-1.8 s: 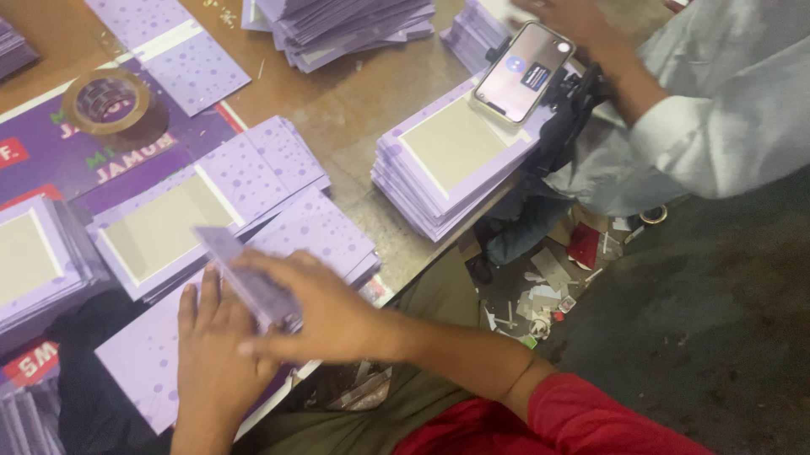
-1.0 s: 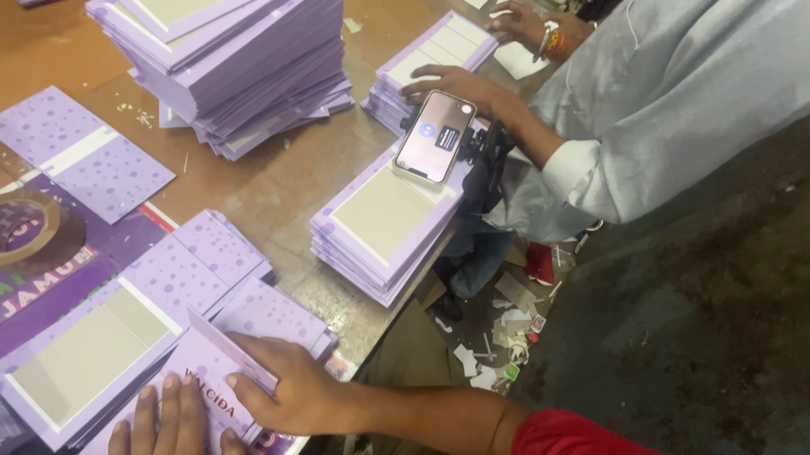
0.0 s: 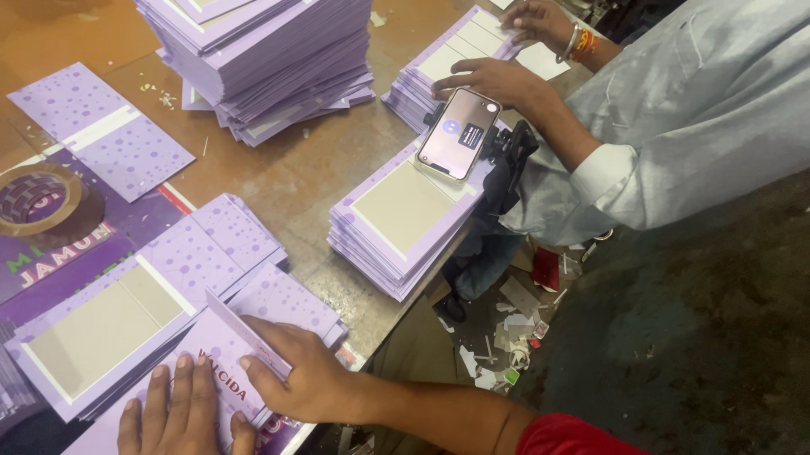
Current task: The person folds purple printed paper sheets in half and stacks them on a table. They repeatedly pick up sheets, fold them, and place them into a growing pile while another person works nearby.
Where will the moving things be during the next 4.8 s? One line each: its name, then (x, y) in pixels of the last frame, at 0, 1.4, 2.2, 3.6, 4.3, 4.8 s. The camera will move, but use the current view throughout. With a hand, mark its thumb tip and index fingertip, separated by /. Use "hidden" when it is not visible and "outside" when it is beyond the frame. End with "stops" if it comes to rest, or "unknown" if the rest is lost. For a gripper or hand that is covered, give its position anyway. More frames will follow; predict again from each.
purple dotted printed paper sheet: (213, 373) (209, 371) (208, 366) (213, 372) (205, 380) (199, 387)

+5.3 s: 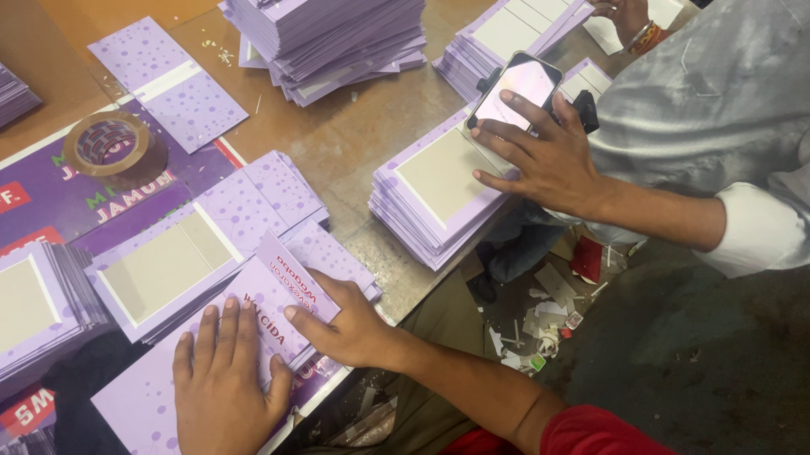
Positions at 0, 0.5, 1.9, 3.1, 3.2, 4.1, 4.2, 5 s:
purple dotted printed paper sheet: (234, 335) (234, 336) (234, 333) (234, 334) (234, 334) (241, 340) (245, 332) (193, 216)
left hand: (273, 359)/(244, 307) (273, 359)/(243, 306) (271, 358)/(241, 307) (272, 356)/(243, 303) (271, 354)/(243, 303) (305, 354)/(256, 316) (284, 369)/(258, 320) (211, 246)/(119, 171)
right hand: (288, 312)/(279, 275) (289, 312)/(279, 275) (289, 309)/(280, 271) (293, 308)/(284, 275) (296, 303)/(286, 278) (315, 277)/(316, 244) (321, 278)/(313, 248) (308, 162)/(305, 170)

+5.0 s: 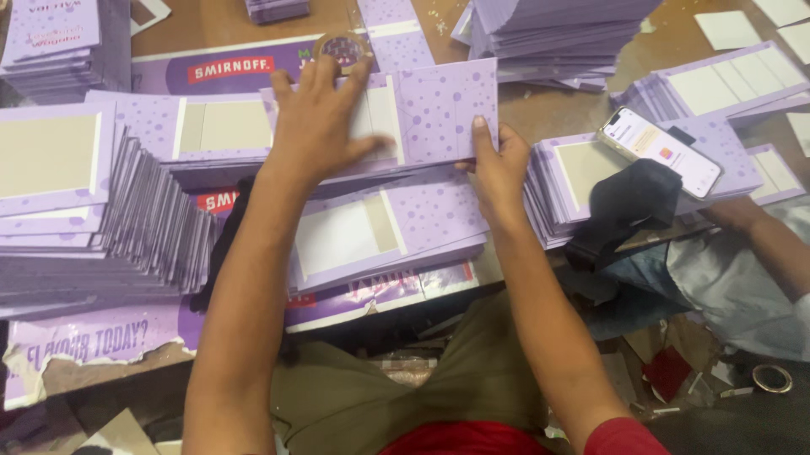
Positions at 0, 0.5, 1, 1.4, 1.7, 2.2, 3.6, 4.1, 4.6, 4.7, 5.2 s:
purple dotted printed paper sheet: (382, 119) (389, 131) (384, 138) (386, 144) stops
purple dotted printed paper sheet: (383, 231) (383, 231) (383, 231) (383, 231) (383, 231) (380, 226) (383, 233) (375, 241) stops
left hand: (383, 146)/(364, 60) (373, 183)/(368, 92) (366, 185)/(374, 108) (379, 178)/(378, 88) (439, 263)/(439, 170) (438, 255)/(422, 182) (392, 197)/(379, 199) (393, 201)/(378, 193) (411, 245)/(392, 191) (406, 236)/(388, 183) (387, 197)/(358, 162)
right hand: (479, 119)/(469, 128) (459, 120)/(463, 126) (448, 139)/(456, 144) (452, 146)/(477, 137) (451, 192)/(465, 180) (440, 178)/(463, 163) (453, 221)/(469, 198) (423, 241)/(433, 220) stops

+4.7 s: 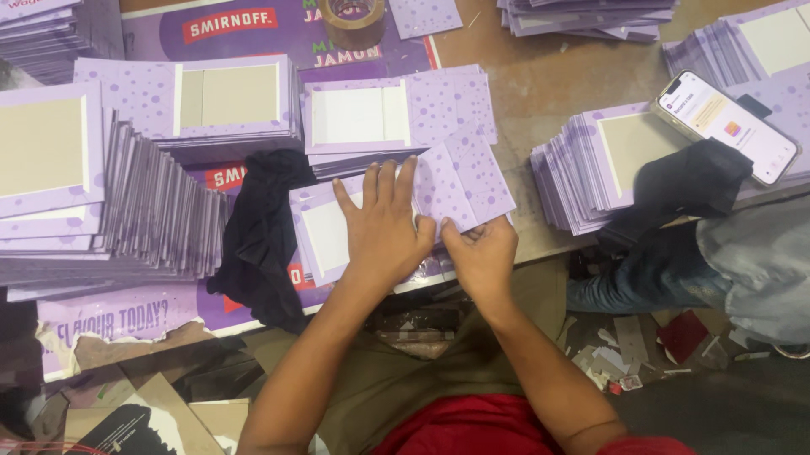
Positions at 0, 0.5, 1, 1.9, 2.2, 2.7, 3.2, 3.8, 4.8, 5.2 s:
purple dotted printed paper sheet: (386, 216) (388, 215) (392, 219) (421, 221) (400, 212) (392, 207) (391, 210) (372, 225) (372, 223) (384, 223)
left hand: (424, 218)/(405, 159) (403, 172)/(372, 134) (431, 246)/(415, 208) (400, 222)/(419, 184) (414, 191)/(406, 155) (421, 211)/(401, 156) (407, 196)/(403, 160) (395, 184)/(392, 171) (415, 262)/(404, 164) (426, 256)/(424, 164)
right hand: (447, 220)/(460, 200) (447, 223)/(458, 203) (450, 224)/(461, 203) (509, 210)/(533, 151) (467, 195)/(482, 181) (446, 169)/(468, 149) (467, 220)/(481, 198) (408, 245)/(410, 209) (432, 229)/(437, 193) (446, 229)/(458, 195)

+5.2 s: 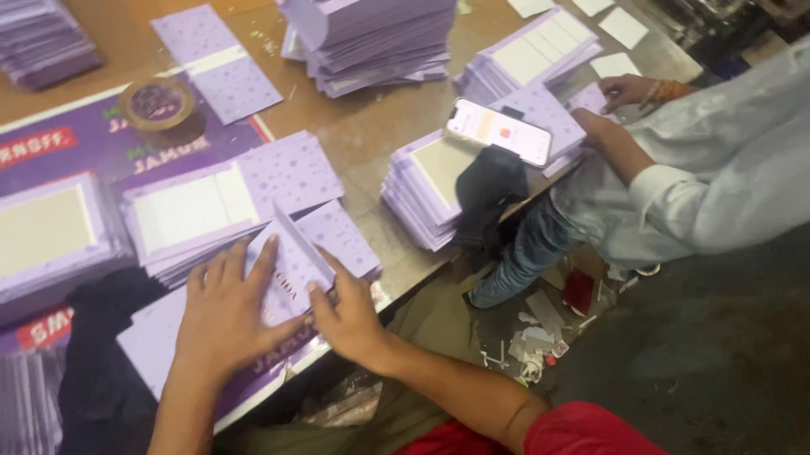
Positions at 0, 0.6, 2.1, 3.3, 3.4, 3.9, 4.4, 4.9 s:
purple dotted printed paper sheet: (240, 310) (235, 303) (257, 284) (212, 125) (219, 135) (228, 169) (243, 195) (230, 199)
left hand: (304, 322)/(268, 237) (293, 318)/(261, 243) (306, 318)/(267, 236) (198, 176)/(198, 144) (211, 188)/(178, 133) (191, 201)/(196, 169) (251, 227)/(227, 200) (336, 287)/(294, 207)
right hand: (313, 288)/(316, 253) (303, 290)/(301, 252) (329, 256)/(318, 242) (319, 138)/(313, 127) (319, 137)/(312, 128) (347, 139)/(337, 118) (321, 163)/(318, 147) (322, 223)/(331, 203)

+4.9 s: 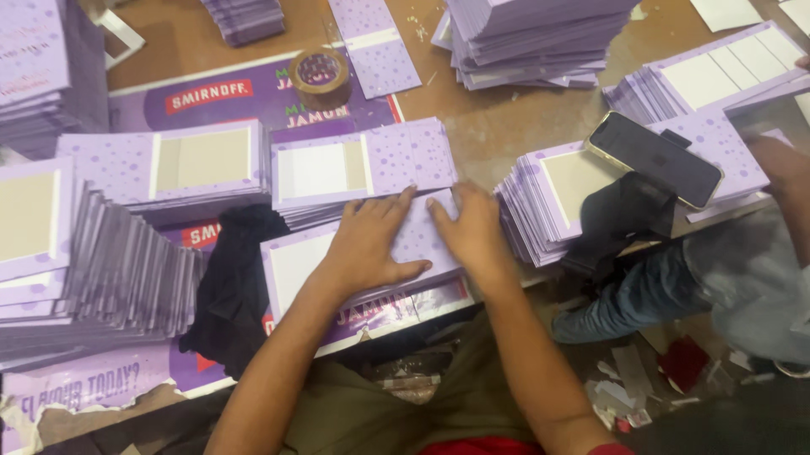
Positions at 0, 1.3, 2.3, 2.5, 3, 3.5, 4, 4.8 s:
purple dotted printed paper sheet: (367, 249) (361, 251) (354, 251) (354, 251) (351, 252) (350, 255) stops
left hand: (432, 270)/(414, 184) (426, 277)/(416, 191) (425, 280)/(403, 185) (425, 280)/(403, 182) (423, 281)/(397, 183) (423, 283)/(400, 187) (421, 285)/(397, 190) (412, 262)/(384, 210)
right hand: (433, 205)/(446, 189) (423, 228)/(456, 181) (437, 267)/(454, 236) (426, 234)/(439, 205) (428, 251)/(450, 217) (431, 265)/(448, 229) (417, 223)/(440, 189) (434, 258)/(448, 234)

